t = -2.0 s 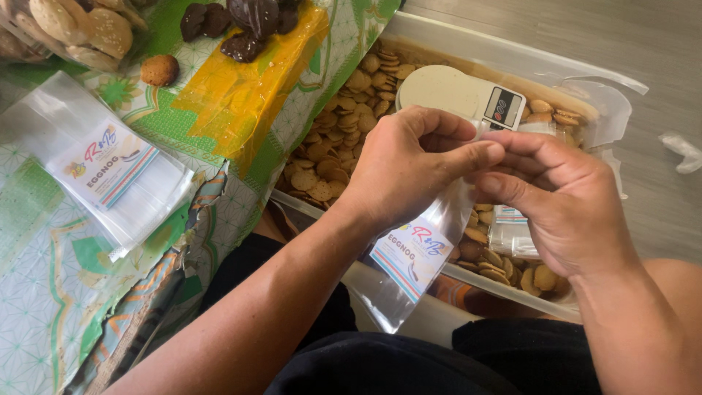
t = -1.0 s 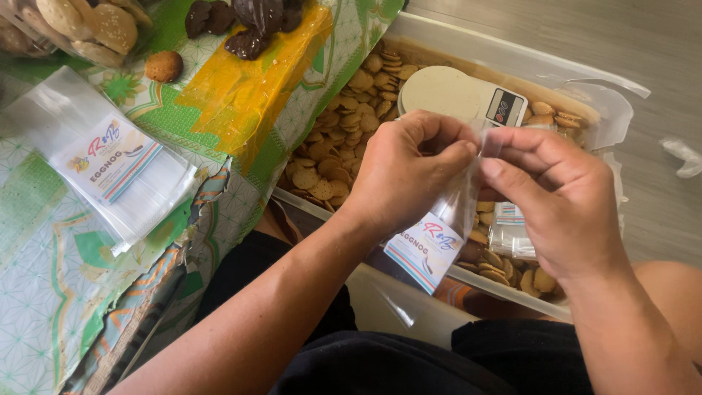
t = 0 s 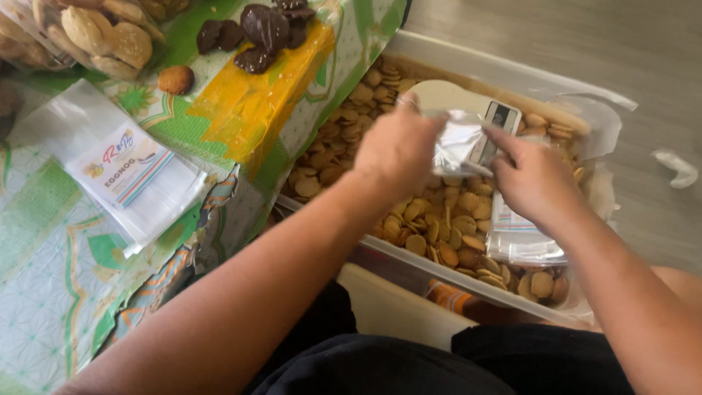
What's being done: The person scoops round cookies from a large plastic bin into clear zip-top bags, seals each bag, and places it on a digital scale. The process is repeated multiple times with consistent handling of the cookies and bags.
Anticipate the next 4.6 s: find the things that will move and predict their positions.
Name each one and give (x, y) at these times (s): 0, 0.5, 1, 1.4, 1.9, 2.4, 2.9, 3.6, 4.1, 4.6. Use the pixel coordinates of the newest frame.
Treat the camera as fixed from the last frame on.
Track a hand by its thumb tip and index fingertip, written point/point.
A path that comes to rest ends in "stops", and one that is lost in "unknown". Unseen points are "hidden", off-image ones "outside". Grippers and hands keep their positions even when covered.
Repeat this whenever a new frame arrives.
clear plastic bag with eggnog label: (455, 143) (421, 150) (440, 186) (458, 214) (501, 233) (523, 234) (531, 239) (534, 253) (531, 272) (525, 248)
left hand: (426, 140)/(443, 117) (454, 212)/(471, 170) (498, 252)/(502, 198) (536, 272)/(558, 214) (447, 155)/(453, 177) (471, 158)/(477, 165) (442, 178)/(442, 197) (502, 182)/(488, 161) (495, 180)/(500, 164) (524, 178)/(520, 178)
right hand: (488, 157)/(479, 131) (433, 181)/(429, 175) (437, 167)/(427, 169) (440, 168)/(425, 177) (417, 200)/(419, 212) (422, 222)/(422, 205) (450, 222)/(458, 192) (438, 223)/(442, 205) (459, 234)/(441, 220) (478, 212)/(448, 207)

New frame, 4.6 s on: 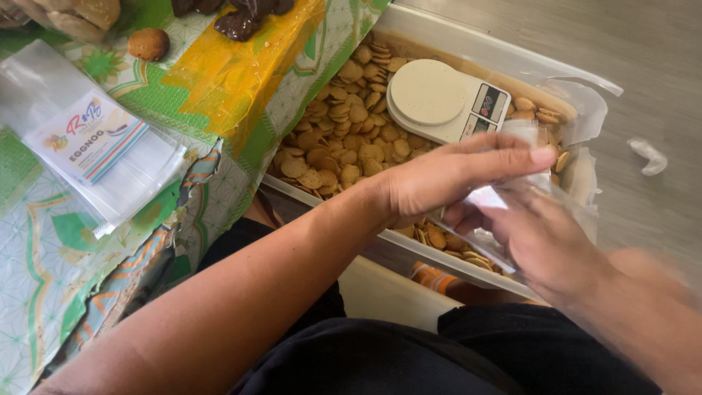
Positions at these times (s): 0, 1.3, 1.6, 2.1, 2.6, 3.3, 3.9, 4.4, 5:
clear plastic bag with eggnog label: (532, 236) (482, 209) (426, 136) (348, 108) (360, 106) (372, 106) (372, 103) (355, 107) (372, 105)
left hand: (543, 163)/(525, 163) (422, 136)/(462, 157) (336, 111)/(389, 121) (278, 110)/(329, 109) (292, 112)/(343, 115) (298, 108)/(355, 116) (300, 111)/(356, 118) (284, 113)/(342, 110) (298, 113)/(354, 116)
right hand: (483, 198)/(450, 192) (463, 161)/(418, 162) (518, 88)/(483, 95) (357, 187)/(350, 169) (359, 200)/(346, 175) (387, 207)/(378, 183) unknown

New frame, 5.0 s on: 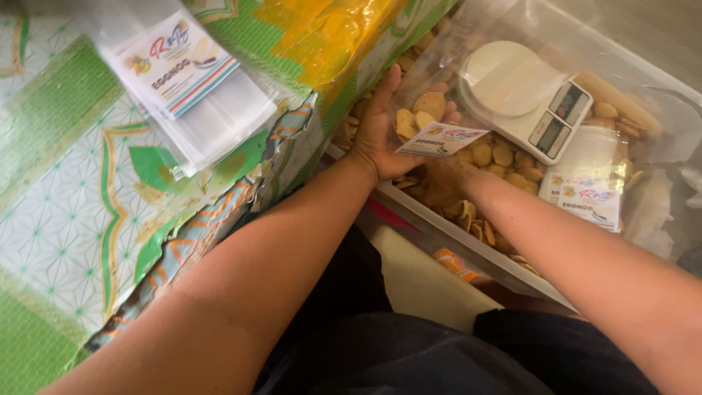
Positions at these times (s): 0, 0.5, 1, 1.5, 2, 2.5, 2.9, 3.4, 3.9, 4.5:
clear plastic bag with eggnog label: (472, 82) (468, 86) (474, 86) (474, 89) (476, 86) (477, 72) (474, 76) (462, 73) (456, 72) (467, 73)
handful of round cookies: hidden hidden hidden hidden hidden hidden (639, 20) (435, 83) hidden hidden
right hand: (410, 205)/(405, 173) (411, 200)/(405, 175) (412, 203)/(408, 182) (417, 204)/(413, 175) (422, 194)/(420, 176) (432, 183)/(428, 165) (601, 40)/(589, 26) (508, 14)/(488, 10) (490, 105)/(491, 55) (429, 212)/(422, 171)

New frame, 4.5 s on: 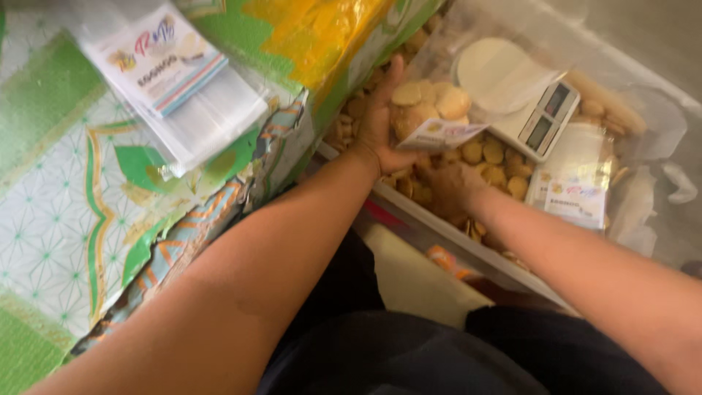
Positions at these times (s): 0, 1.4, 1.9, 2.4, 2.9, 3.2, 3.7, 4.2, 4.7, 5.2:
clear plastic bag with eggnog label: (469, 75) (473, 71) (481, 91) (532, 139) (520, 146) (521, 147) (514, 145) (517, 153) (520, 144) (516, 140)
left hand: (395, 66)/(453, 88) (398, 68)/(446, 81) (408, 72)/(476, 81) (443, 104)/(491, 119) (446, 117)/(479, 130) (444, 122)/(480, 130) (436, 107)/(485, 116) (450, 118)/(481, 133) (442, 108)/(489, 131) (445, 107)/(487, 127)
right hand: (425, 213)/(419, 173) outside (500, 102)/(483, 75) (508, 156)/(501, 129) (483, 148)/(481, 136) (496, 141)/(522, 146) (487, 167)/(458, 129) (491, 180)/(458, 162) (480, 167)/(454, 142) (460, 167)/(456, 135)

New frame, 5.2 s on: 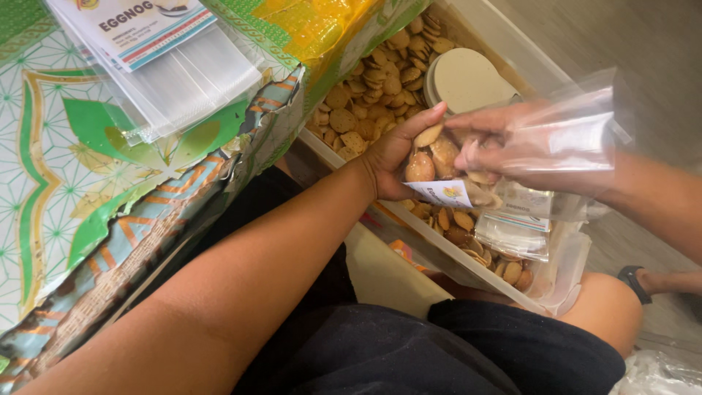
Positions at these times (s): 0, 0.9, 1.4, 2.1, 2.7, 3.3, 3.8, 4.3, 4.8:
clear plastic bag with eggnog label: (507, 148) (498, 144) (498, 132) (491, 145) (503, 146) (496, 133) (487, 136) (487, 123) (484, 131)
left hand: (444, 103)/(480, 132) (438, 101)/(469, 134) (433, 97)/(472, 117) (429, 96)/(470, 125) (431, 100)/(474, 124) (425, 93)/(467, 109) (423, 92)/(466, 120) (423, 98)/(464, 123) (425, 98)/(467, 126)
right hand: (452, 166)/(447, 134) (457, 143)/(467, 163) (471, 174)/(496, 152) (472, 137)/(483, 131) (480, 159)/(493, 158) (470, 155)/(481, 152) (474, 140)/(497, 158) (442, 151)/(461, 171) (450, 177)/(457, 182)

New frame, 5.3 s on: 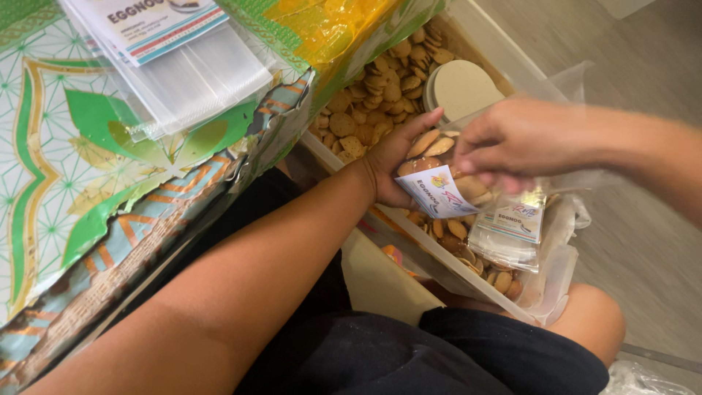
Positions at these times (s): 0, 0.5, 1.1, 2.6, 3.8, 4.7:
left hand: (439, 110)/(476, 149) (443, 113)/(475, 156) (440, 110)/(473, 145) (442, 116)/(472, 158) (421, 107)/(451, 117) (430, 109)/(464, 140)
right hand: (456, 174)/(461, 180) (471, 201)/(445, 170) (474, 167)/(461, 150) (477, 193)/(479, 188) (464, 153)/(476, 162) (495, 178)/(468, 162)

